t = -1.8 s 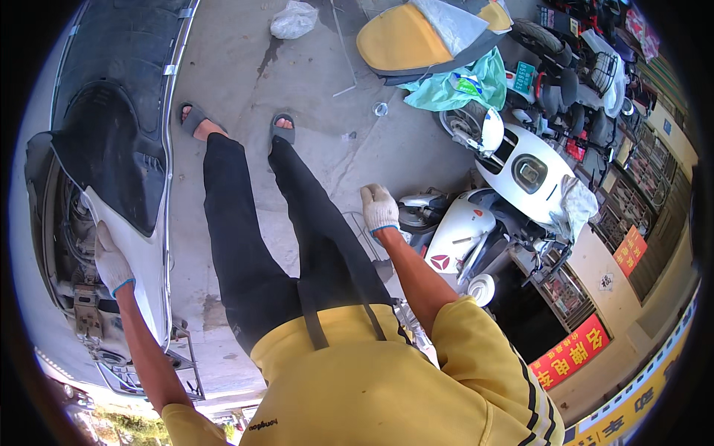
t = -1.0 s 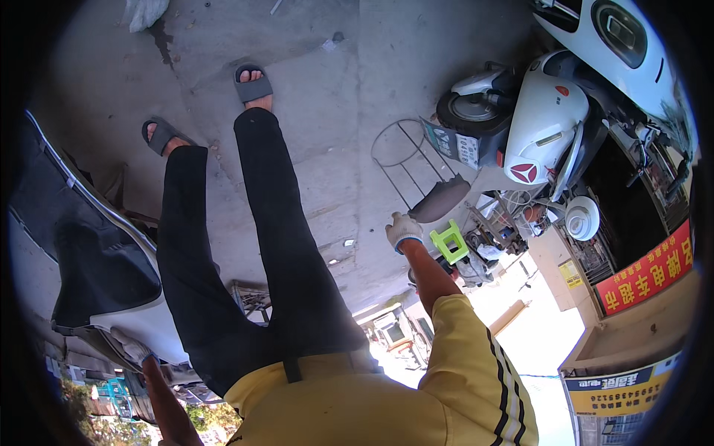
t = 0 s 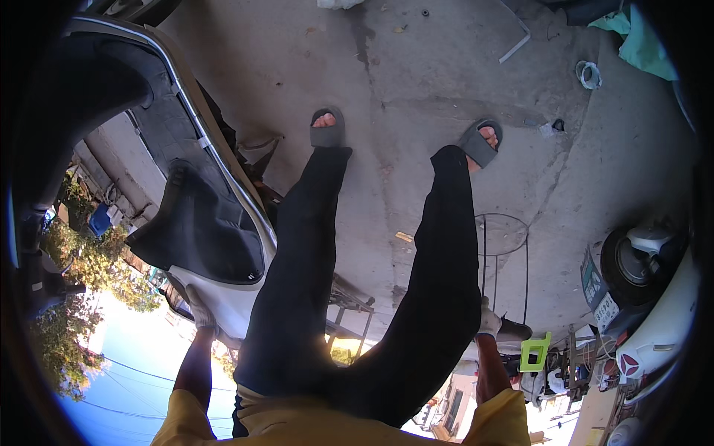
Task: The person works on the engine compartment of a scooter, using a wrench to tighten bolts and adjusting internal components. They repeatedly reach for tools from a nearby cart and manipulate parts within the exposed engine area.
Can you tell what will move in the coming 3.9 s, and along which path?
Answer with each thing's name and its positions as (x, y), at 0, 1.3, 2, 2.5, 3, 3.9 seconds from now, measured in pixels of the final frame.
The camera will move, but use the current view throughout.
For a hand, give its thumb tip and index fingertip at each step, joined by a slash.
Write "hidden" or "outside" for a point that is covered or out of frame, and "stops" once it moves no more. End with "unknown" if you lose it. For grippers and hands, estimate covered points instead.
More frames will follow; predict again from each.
left hand: (187, 287)/(194, 281) (195, 299)/(194, 295) (248, 324)/(234, 322) (255, 326)/(242, 321) (244, 332)/(240, 324) (206, 289)/(205, 287)
right hand: (476, 312)/(487, 298) (506, 168)/(506, 158) (176, 308)/(158, 300) (176, 268)/(172, 264) (195, 231)/(198, 219) (142, 174)/(141, 162)

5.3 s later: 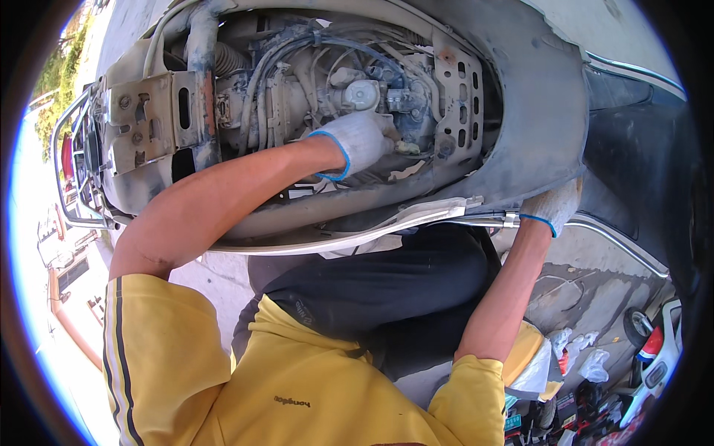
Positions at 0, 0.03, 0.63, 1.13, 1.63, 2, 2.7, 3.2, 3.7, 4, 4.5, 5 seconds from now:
left hand: (390, 146)/(391, 140) (391, 146)/(391, 140) (389, 149)/(390, 143) (393, 153)/(391, 145) (395, 157)/(403, 142) (391, 149)/(401, 149) (389, 148)/(405, 146) (393, 148)/(409, 143) (391, 149)/(407, 143) (389, 149)/(407, 145) (398, 146)/(411, 141) (397, 146)/(406, 139)

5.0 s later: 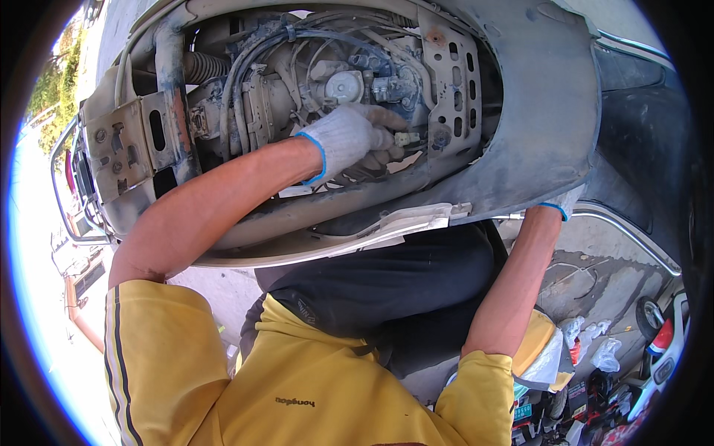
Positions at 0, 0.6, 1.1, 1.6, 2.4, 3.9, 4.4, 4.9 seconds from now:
left hand: (389, 139)/(400, 129) (386, 138)/(403, 128) (389, 152)/(404, 130) (384, 154)/(401, 138) (382, 147)/(393, 131) (385, 150)/(388, 138) (379, 154)/(385, 142) (377, 151)/(385, 139)

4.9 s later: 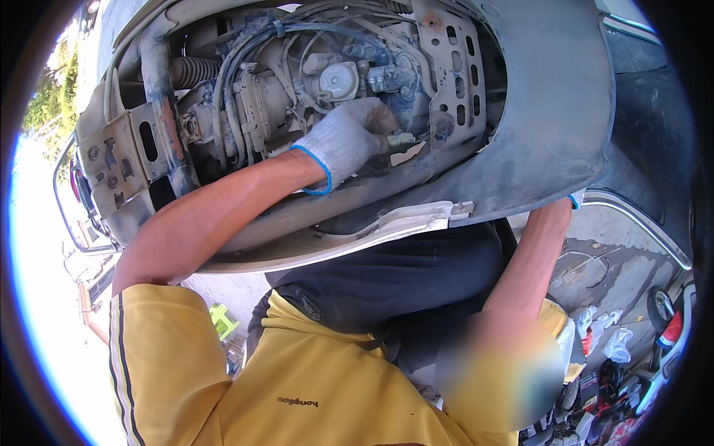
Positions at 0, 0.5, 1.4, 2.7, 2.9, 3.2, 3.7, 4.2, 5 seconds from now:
small pale plastic connector on engine line: (400, 139) (401, 132) (400, 132) (397, 141) (396, 140) (383, 140) stops
left hand: (377, 144)/(385, 131) (383, 134)/(391, 126) (382, 135)/(387, 116) (375, 141)/(379, 139) (377, 140)/(380, 139) (359, 135)/(365, 125) (296, 127)/(302, 115) (302, 142)/(310, 136) (320, 152)/(318, 153)
right hand: (579, 121)/(573, 108) (578, 123)/(575, 109) (579, 120)/(574, 105) (581, 122)/(574, 107) (583, 122)/(574, 106) (583, 132)/(572, 116) (579, 130)/(569, 115) (581, 129)/(571, 114) (570, 136)/(559, 120)

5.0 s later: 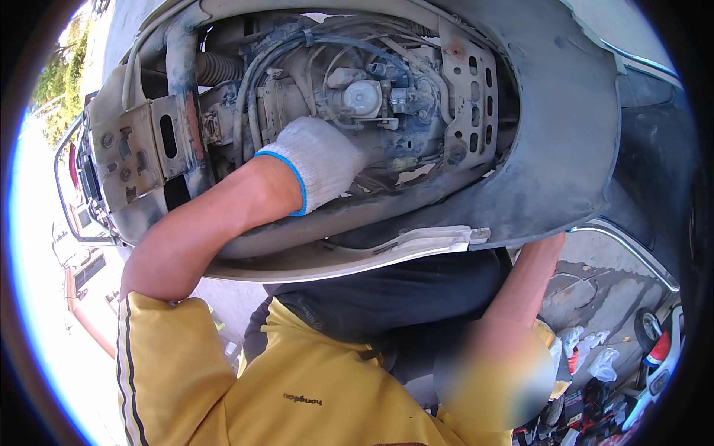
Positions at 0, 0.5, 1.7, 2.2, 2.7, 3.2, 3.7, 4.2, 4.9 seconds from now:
small pale plastic connector on engine line: (402, 163) (402, 163) (418, 158) (428, 159) (429, 157) (428, 159) (431, 155) hidden hidden
left hand: (337, 165)/(334, 165) (366, 161)/(365, 146) (409, 171)/(416, 148) (420, 174)/(423, 153) (420, 174)/(424, 153) (418, 172)/(428, 152) (420, 163)/(426, 142) (400, 202)/(402, 175) (58, 198)/(58, 191)
right hand: (570, 166)/(561, 150) (571, 150)/(567, 138) unknown

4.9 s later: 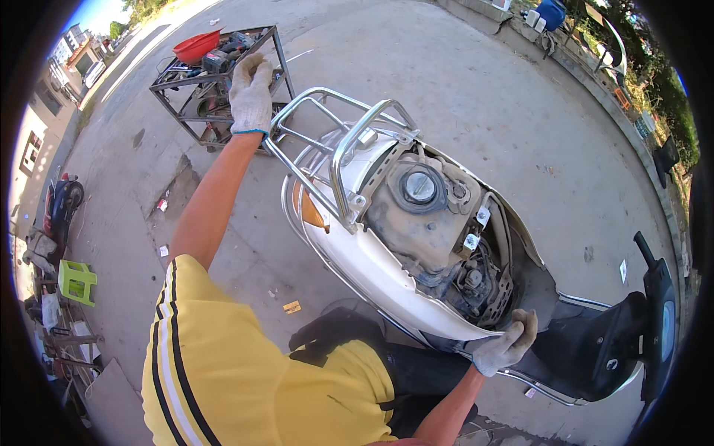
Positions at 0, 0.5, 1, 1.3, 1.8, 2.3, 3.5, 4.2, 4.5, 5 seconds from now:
metal tool cart: (218, 89) (218, 89) (218, 89) (218, 82) (230, 96) (233, 98) (216, 116) (215, 133) (212, 133) (228, 134)
left hand: (267, 66)/(264, 59) (248, 118)/(243, 120) (235, 94)/(231, 103) (219, 76)/(227, 79) (216, 83)/(226, 84) (259, 73)/(257, 78) (225, 136)/(222, 130) (265, 132)/(266, 125) (259, 132)/(257, 124) (183, 153)/(183, 147)
right hand: (519, 325)/(530, 313) (337, 212)/(355, 171) (355, 213)/(363, 184) (353, 219)/(358, 191) (354, 225)/(355, 183) (353, 223)/(349, 183) (349, 208)/(353, 181) stops

